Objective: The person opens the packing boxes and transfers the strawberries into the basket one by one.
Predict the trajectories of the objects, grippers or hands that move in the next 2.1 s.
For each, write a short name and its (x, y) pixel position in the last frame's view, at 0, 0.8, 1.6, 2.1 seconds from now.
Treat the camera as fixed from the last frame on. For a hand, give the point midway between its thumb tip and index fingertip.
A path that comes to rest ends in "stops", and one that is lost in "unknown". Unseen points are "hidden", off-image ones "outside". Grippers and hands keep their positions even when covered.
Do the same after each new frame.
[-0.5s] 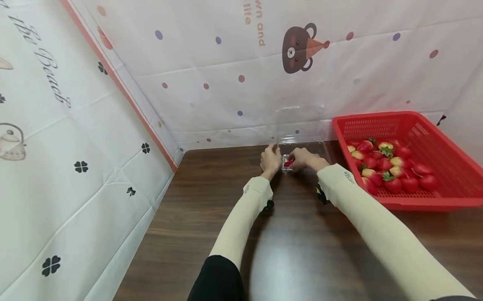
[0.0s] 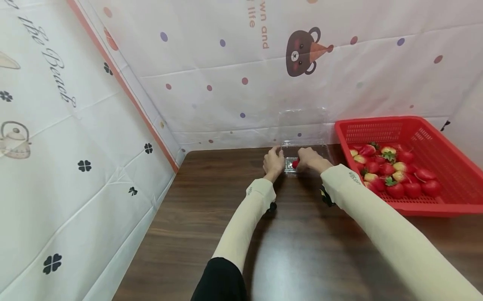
red strawberry: (295, 164) (308, 119) (351, 70) (401, 61)
right hand: (303, 167) (314, 124) (359, 70) (408, 63)

